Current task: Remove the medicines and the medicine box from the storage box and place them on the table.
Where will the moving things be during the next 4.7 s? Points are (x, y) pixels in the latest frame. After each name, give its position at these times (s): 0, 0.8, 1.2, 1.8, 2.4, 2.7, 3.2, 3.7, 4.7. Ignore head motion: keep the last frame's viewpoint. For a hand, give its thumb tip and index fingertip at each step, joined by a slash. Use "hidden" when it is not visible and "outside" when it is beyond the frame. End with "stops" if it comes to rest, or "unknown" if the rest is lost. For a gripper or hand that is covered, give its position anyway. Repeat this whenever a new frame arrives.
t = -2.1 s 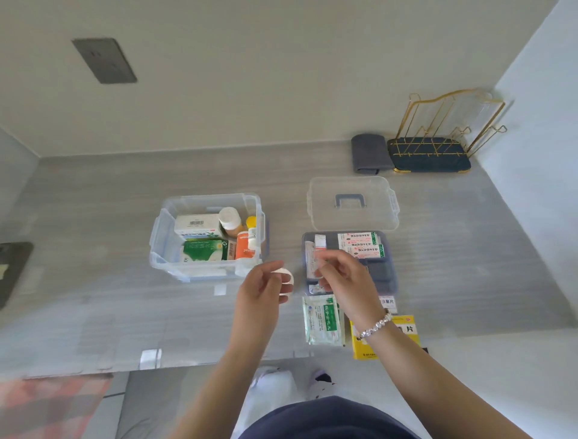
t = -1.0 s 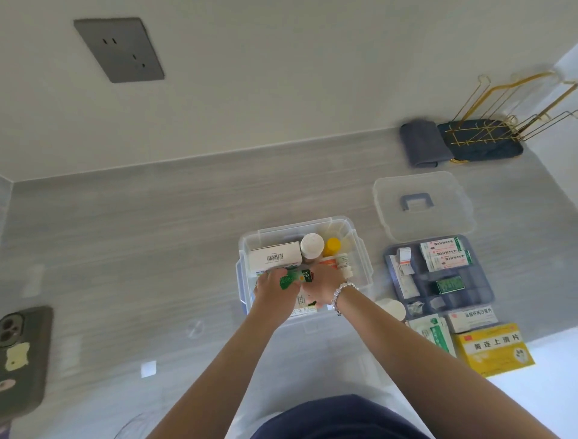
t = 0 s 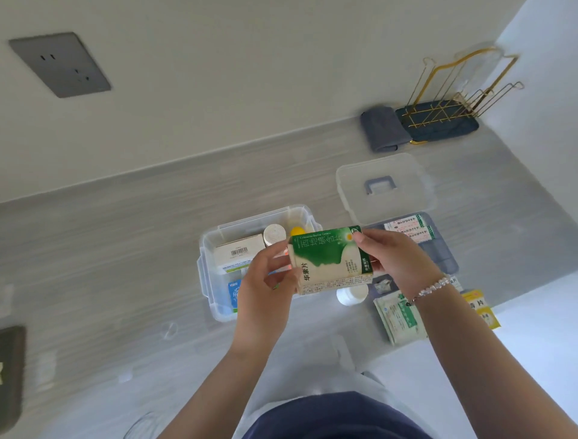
green and white medicine box: (331, 259) (479, 301) (464, 307) stops
blue and green loratadine box: (237, 293) (237, 293) (237, 293) (237, 293) (237, 293) (237, 293) (262, 286) (253, 287) (258, 323)
left hand: (294, 268)/(291, 243) (458, 306)/(449, 290) (450, 309)/(435, 296) (432, 283)/(430, 271) (284, 277)/(289, 264) (254, 274)/(255, 272) (253, 267)/(254, 262) (233, 266)/(241, 259) (224, 329)/(217, 316)
right hand: (355, 234)/(345, 241) (494, 285)/(485, 281) (477, 290)/(471, 287) (466, 271)/(461, 265) (312, 263)/(309, 258) (272, 269)/(271, 258) (273, 272)/(274, 276) (260, 273)/(260, 274) (283, 309)/(286, 302)

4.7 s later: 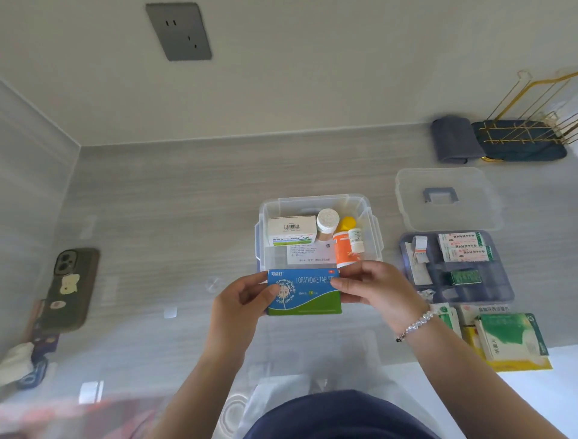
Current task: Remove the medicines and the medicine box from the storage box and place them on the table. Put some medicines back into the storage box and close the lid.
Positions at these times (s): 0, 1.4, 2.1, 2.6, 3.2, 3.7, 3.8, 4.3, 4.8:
green and white medicine box: (511, 335) (511, 335) (511, 335) (520, 333) (523, 347) (495, 331) (487, 330) (494, 304) (377, 249)
blue and green loratadine box: (304, 291) (280, 334) stops
yellow medicine box: (510, 360) (510, 360) (510, 360) (510, 360) (510, 360) (495, 349) (493, 346) (528, 322) (470, 243)
left hand: (273, 288)/(270, 275) (296, 335)/(295, 337) (488, 349)/(474, 338) (510, 345)/(506, 336) (508, 354)/(493, 346) (471, 336)/(459, 322) (463, 335)/(451, 320) (464, 315)/(455, 299) (349, 257)/(326, 240)
right hand: (332, 284)/(336, 278) (330, 335)/(332, 323) (528, 354)/(539, 338) (537, 342)/(528, 340) (545, 348)/(539, 348) (533, 350)/(537, 341) (530, 354)/(529, 348) (567, 333)/(565, 334) (510, 254)/(511, 254)

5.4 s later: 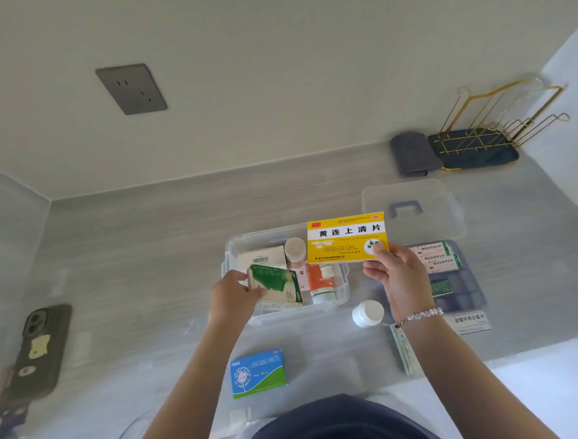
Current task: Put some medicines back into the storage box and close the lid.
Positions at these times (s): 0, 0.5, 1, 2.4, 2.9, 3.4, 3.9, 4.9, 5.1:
green and white medicine box: (275, 285) (281, 288) (283, 305) hidden hidden hidden hidden hidden hidden
yellow medicine box: (348, 238) (326, 247) (278, 282) (274, 292) stops
left hand: (264, 286)/(247, 274) (261, 284)/(246, 281) (228, 288)/(221, 275) (232, 287)/(223, 276) (231, 287)/(224, 275) (230, 286)/(223, 276) (268, 292)/(266, 280) (408, 322)/(409, 316) (407, 329)/(405, 325)
right hand: (374, 243)/(372, 243) (350, 246)/(351, 244) (295, 278)/(302, 268) (279, 287)/(294, 284) (284, 288)/(290, 285) (294, 284)/(301, 283) (320, 294)/(319, 278) (467, 323)/(460, 315) (465, 323)/(464, 316)

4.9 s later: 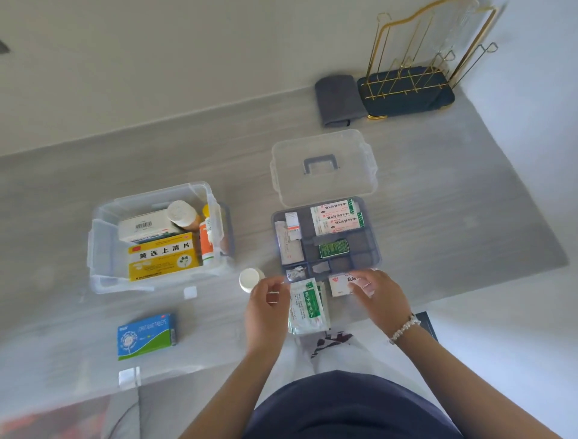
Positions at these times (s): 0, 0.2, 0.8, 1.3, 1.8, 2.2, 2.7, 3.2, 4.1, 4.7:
small white medicine box with red stripe: (350, 283) (350, 283) (351, 283) (339, 290) (354, 279) (336, 239) (208, 218) (153, 243) (157, 250) (156, 263)
bunch of white and green sachets: (307, 307) (307, 307) (308, 304) (298, 307) (308, 304) (280, 264) (139, 260) (70, 266) (85, 255) (86, 258)
left hand: (283, 283)/(285, 278) (286, 290)/(285, 286) (317, 302)/(286, 300) (307, 301)/(292, 297) (318, 298)/(307, 291) (292, 256)/(282, 247) (141, 250)/(138, 239) (75, 257)/(77, 252) (91, 247)/(91, 242) (94, 249)/(95, 244)
right hand: (351, 282)/(351, 273) (352, 282)/(356, 274) (346, 285)/(375, 276) (342, 289)/(361, 283) (368, 271)/(380, 271) (354, 232)/(366, 229) (229, 210)/(240, 196) (172, 236)/(178, 224) (164, 246)/(173, 238) (171, 255)/(179, 250)

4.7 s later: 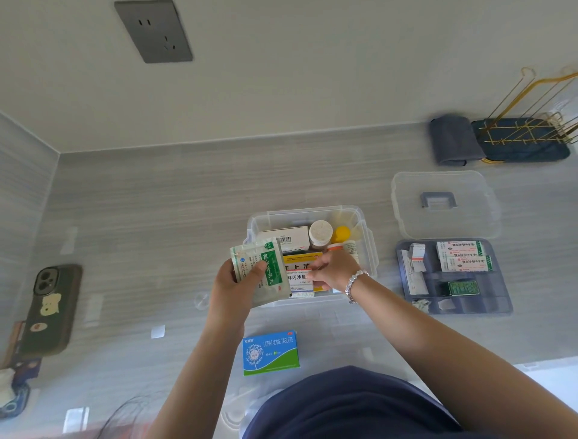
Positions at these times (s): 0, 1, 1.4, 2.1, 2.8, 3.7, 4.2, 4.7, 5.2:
bunch of white and green sachets: (260, 272) (319, 268) (324, 270) (330, 270) stops
white pill bottle with blue-striped label: (383, 312) (383, 312) (383, 312) (383, 312) (389, 311) (337, 269) (292, 256) (287, 261) (291, 262)
left hand: (261, 262)/(258, 257) (310, 266)/(311, 264) (320, 267)/(315, 271) (344, 280)/(351, 280) (407, 320)/(395, 300) (336, 282)/(331, 270) (278, 269)/(275, 249) (273, 256)/(271, 243) (291, 254)/(297, 247)
right hand: (307, 274)/(308, 269) (332, 262)/(341, 249) (339, 267)/(341, 257) (381, 282)/(379, 274) (405, 310)/(401, 308) (346, 272)/(334, 260) (295, 260)/(297, 238) (289, 263)/(295, 247) (324, 258)/(326, 245)

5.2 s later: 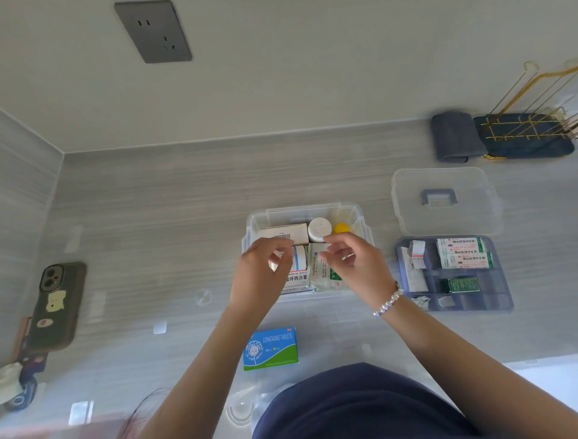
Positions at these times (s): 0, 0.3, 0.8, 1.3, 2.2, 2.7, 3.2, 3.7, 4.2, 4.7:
blue-gray compartment tray with medicines: (454, 273) (454, 273) (449, 273) (461, 272) (331, 254) (308, 252) (319, 232) (338, 211) stops
clear plastic lid with blue handle: (446, 201) (446, 201) (446, 201) (446, 201) (446, 201) (446, 201) (446, 201) (446, 201) (445, 200) (467, 198)
left hand: (288, 250)/(294, 244) (371, 265)/(384, 261) (426, 282)/(413, 268) (431, 277)/(416, 261) (269, 264)/(265, 244) (253, 262)/(252, 244) (265, 245)/(274, 235) (319, 211)/(304, 191) (434, 222)/(412, 206) (452, 216)/(421, 194)
right hand: (321, 255)/(323, 242) (395, 262)/(396, 251) (481, 283)/(485, 270) (495, 283)/(510, 257) (376, 258)/(383, 242) (351, 258)/(364, 231) (371, 234)/(383, 216) (406, 212)/(407, 201) (488, 223)/(495, 206) (519, 212)/(531, 190)

